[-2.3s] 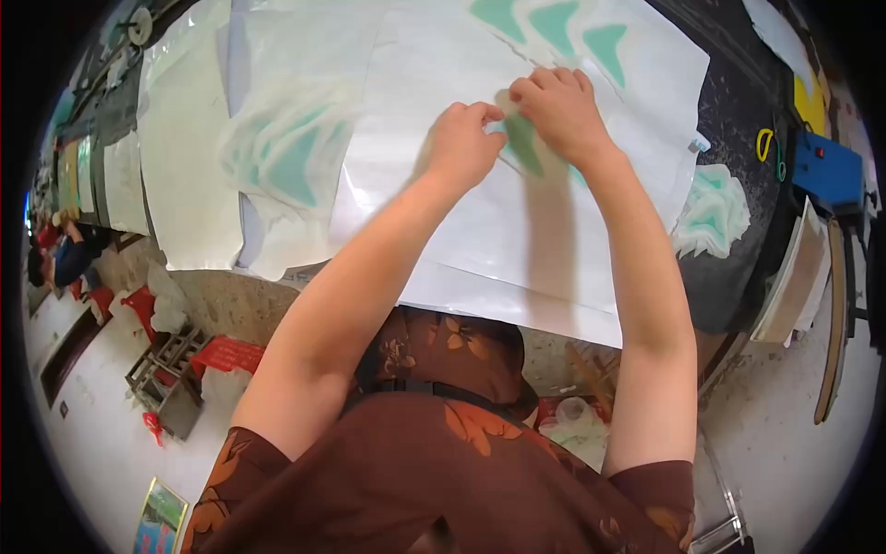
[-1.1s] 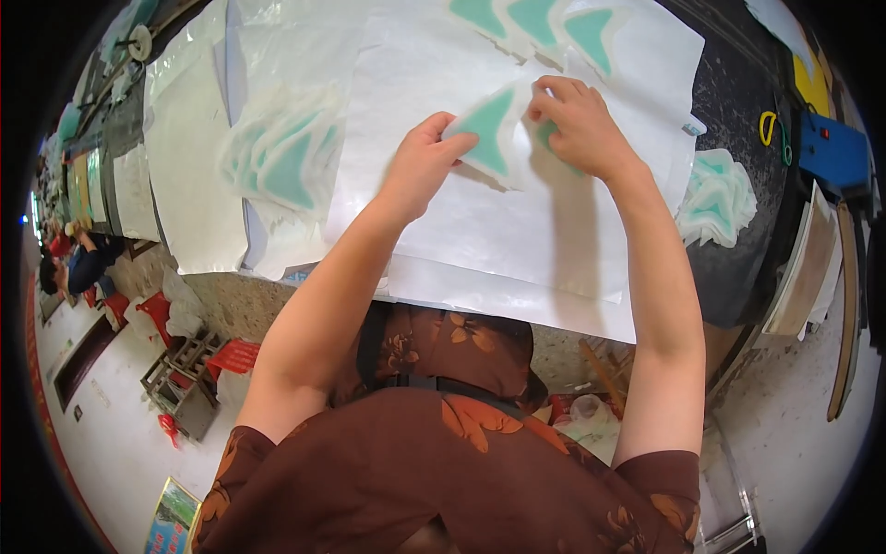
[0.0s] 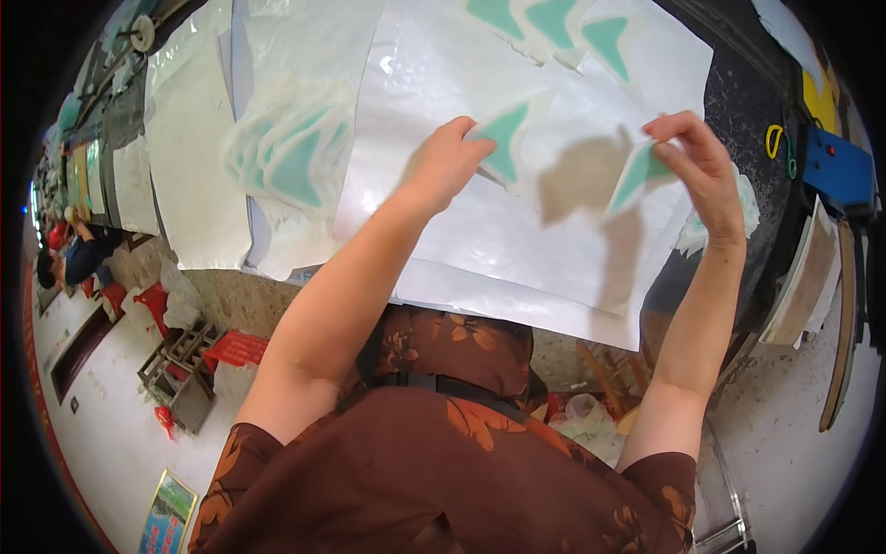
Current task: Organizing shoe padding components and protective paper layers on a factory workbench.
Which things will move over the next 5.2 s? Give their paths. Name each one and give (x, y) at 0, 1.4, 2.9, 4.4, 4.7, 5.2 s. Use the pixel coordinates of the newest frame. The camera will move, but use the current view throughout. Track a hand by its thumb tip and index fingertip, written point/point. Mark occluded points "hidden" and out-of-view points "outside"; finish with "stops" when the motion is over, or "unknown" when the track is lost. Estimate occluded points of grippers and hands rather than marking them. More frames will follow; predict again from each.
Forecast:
green V-shaped shoe pad stack: (501, 138) (520, 134) (481, 126) (482, 158) (467, 151) (464, 155)
green V-shaped shoe pad: (552, 19) (552, 19) (522, 180) (495, 167) hidden hidden
left hand: (487, 146)/(483, 142) (493, 130)/(490, 124) (469, 113)/(468, 109) (473, 130)/(475, 123) (450, 147)/(448, 130) (450, 149)/(444, 133)
right hand: (663, 140)/(665, 135) (521, 3)/outside (519, 156)/(522, 130) (500, 138)/(515, 133) (590, 38)/(575, 17) (600, 28)/(592, 22)

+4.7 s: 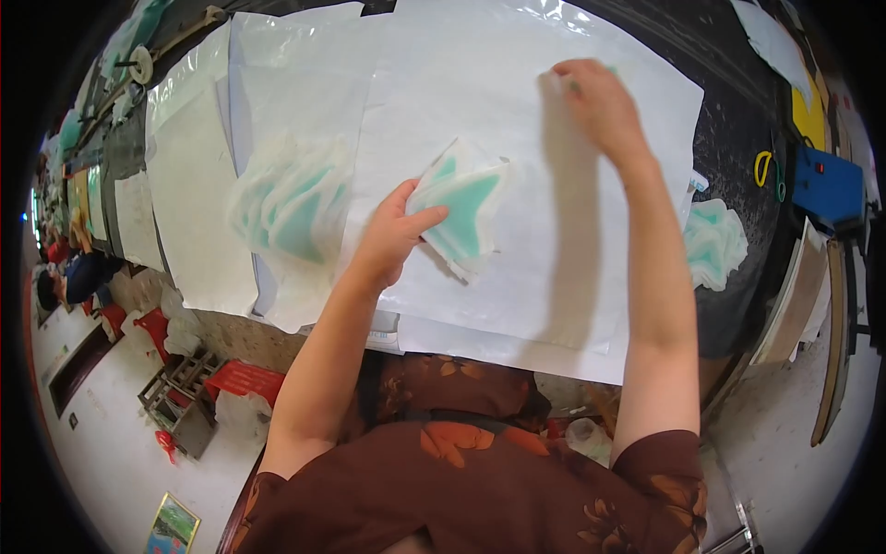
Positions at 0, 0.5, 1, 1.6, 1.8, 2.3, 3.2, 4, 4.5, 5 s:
green V-shaped shoe pad stack: (461, 208) (458, 209) (456, 207) (453, 207) (463, 219) (373, 251) (322, 228) (312, 236) stops
green V-shaped shoe pad: (579, 86) (588, 97) (587, 97) (604, 143) (483, 242) hidden hidden hidden hidden hidden
glossy white paper sheet: (526, 163) (526, 163) (526, 163) (526, 163) (526, 163) (526, 163) (568, 179) (689, 236) (758, 302) (555, 165)
white backing sheet with curled blue-printed edge: hidden hidden hidden hidden hidden hidden (450, 264) (529, 237) (483, 291) (53, 320)
green V-shaped shoe pad: hidden hidden hidden hidden hidden hidden (468, 257) (468, 257) (386, 240) (235, 343)
left hand: (445, 209)/(442, 189) (444, 207)/(438, 188) (443, 209)/(437, 190) (436, 206)/(433, 189) (456, 216)/(457, 197) (347, 246)/(352, 220) (311, 243)/(309, 211) (441, 277)/(435, 244) (347, 248)/(366, 196) (66, 339)/(51, 284)
right hand: (577, 88)/(562, 67) (588, 73)/(579, 67) (585, 71)/(585, 70) (619, 116)/(620, 116) (500, 218)/(508, 208) (409, 219)/(413, 207) (582, 331)/(586, 325) (718, 446)/(727, 444) (766, 508)/(770, 514) (463, 287)/(465, 278)

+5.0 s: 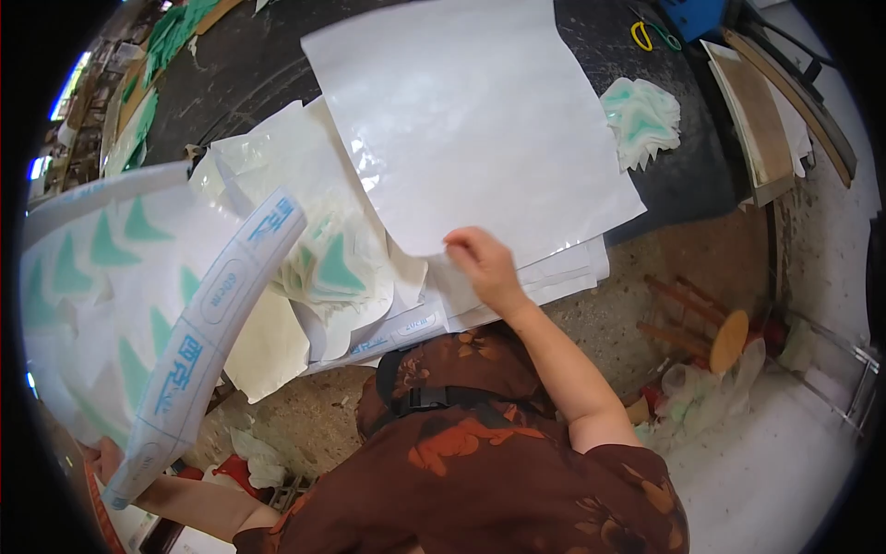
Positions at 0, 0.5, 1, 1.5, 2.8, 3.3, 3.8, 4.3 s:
glossy white paper sheet: (471, 125) (509, 49) stops
white backing sheet with curled blue-printed edge: (125, 312) (175, 299) (435, 196) (481, 188) stops
green V-shaped shoe pad: (284, 312) (182, 436) (340, 224) (411, 232) (406, 235) (412, 231) (412, 232) (462, 231)
green V-shaped shoe pad: (133, 374) (133, 374) (133, 374) (133, 374) (133, 374) (446, 237) (475, 211) (476, 223)
green V-shaped shoe pad: (162, 332) (162, 332) (162, 332) (162, 332) (162, 332) (162, 332) (503, 215) (508, 219)
left hand: (131, 389)/(113, 346) (156, 370)/(141, 303) (316, 235)/(316, 208) (394, 239)/(380, 226) (396, 238)/(399, 231) (404, 233)/(405, 225) (407, 236)/(407, 230) (476, 233)/(473, 220)
right hand: (458, 242)/(457, 237) (416, 231)/(400, 243) (585, 197)/(595, 162) (534, 196)/(525, 175) (468, 207)/(461, 204) (483, 209)/(476, 204) (488, 182)/(491, 176) (475, 198)/(477, 191)

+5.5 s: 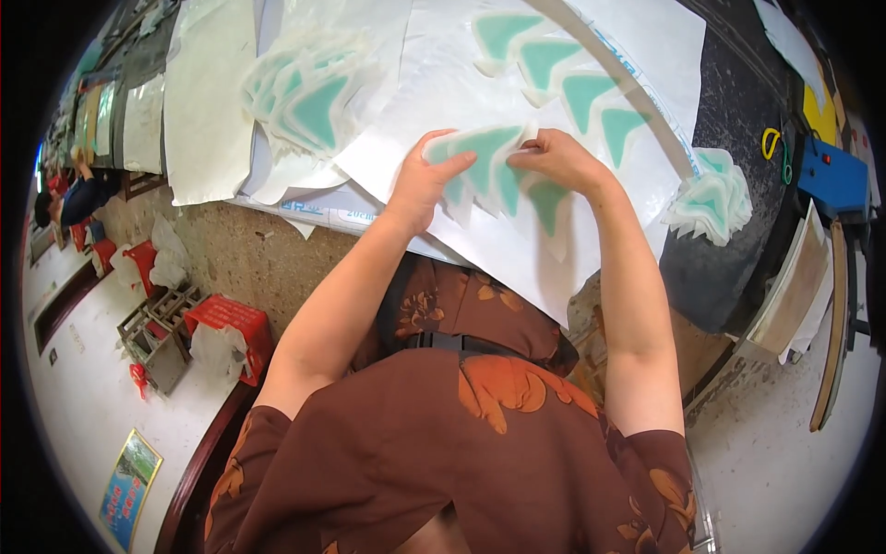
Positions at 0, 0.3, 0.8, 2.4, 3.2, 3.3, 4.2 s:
green V-shaped shoe pad: (446, 155) (420, 138) (427, 133) stops
green V-shaped shoe pad: (483, 155) (479, 151) (485, 147) (475, 142) stops
left hand: (474, 155)/(466, 139) (440, 137)/(431, 122) (492, 155)/(491, 152) (477, 210)/(495, 181) (484, 175)/(478, 176) (485, 173)/(478, 174) (487, 175)/(480, 167)
right hand: (514, 164)/(508, 155) (512, 164)/(512, 161) (512, 160)/(511, 156) (497, 212)/(517, 201) (502, 198)/(515, 197) (502, 198)/(515, 197) (501, 189)/(510, 191)

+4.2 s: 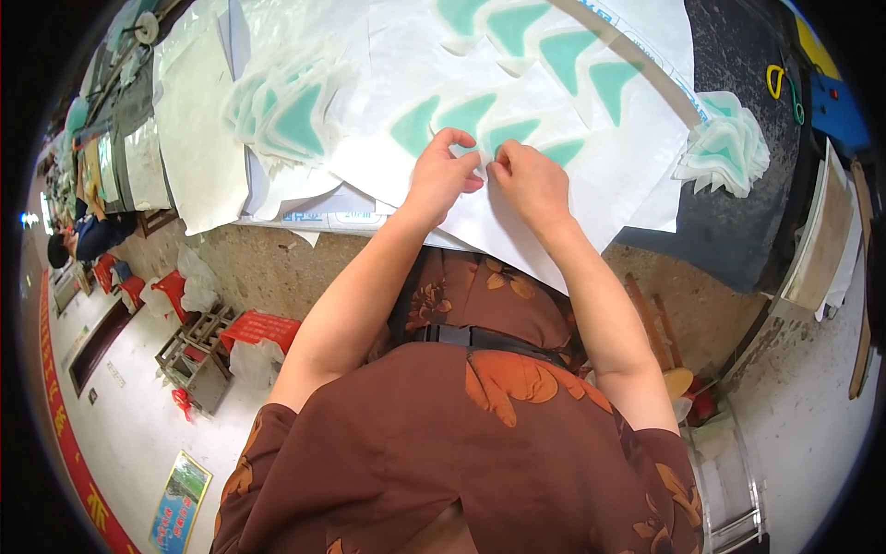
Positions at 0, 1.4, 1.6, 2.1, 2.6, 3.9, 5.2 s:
green V-shaped shoe pad: (465, 116) (466, 118) (467, 118) (466, 116) (469, 115) (437, 93) (384, 136)
green V-shaped shoe pad: (508, 136) (508, 136) (507, 135) (505, 135) (512, 133) (505, 140) (502, 160)
left hand: (480, 154)/(473, 147) (475, 158)/(476, 148) (470, 153)/(473, 145) (466, 152)/(471, 142) (476, 157)/(474, 144) (428, 108)/(429, 102) (384, 143)/(385, 127)

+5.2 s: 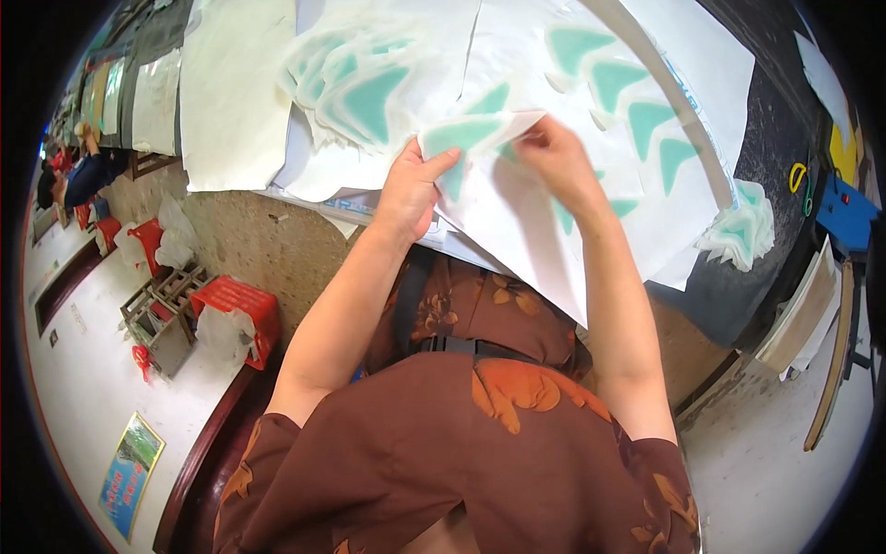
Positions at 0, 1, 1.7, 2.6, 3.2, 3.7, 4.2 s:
green V-shaped shoe pad: (458, 143) (481, 129) (498, 144) (492, 134) (500, 132) (502, 151) (495, 148)
green V-shaped shoe pad: (572, 47) (572, 47) (568, 53) (576, 89) hidden hidden hidden
green V-shaped shoe pad: (612, 80) (612, 80) (612, 80) (612, 80) (612, 80) (610, 86) (543, 141)
left hand: (461, 151)/(459, 132) (477, 130)/(479, 115) (498, 142)/(501, 133) (484, 127)/(492, 121) (490, 125)/(495, 116) (497, 147)/(503, 138) (506, 135)/(516, 130)
right hand: (501, 158)/(501, 138) (544, 107)/(548, 100) (598, 41)/(600, 31) (596, 79)/(590, 78) (594, 78)/(589, 66) (626, 67)/(626, 66) (566, 121)/(570, 119)

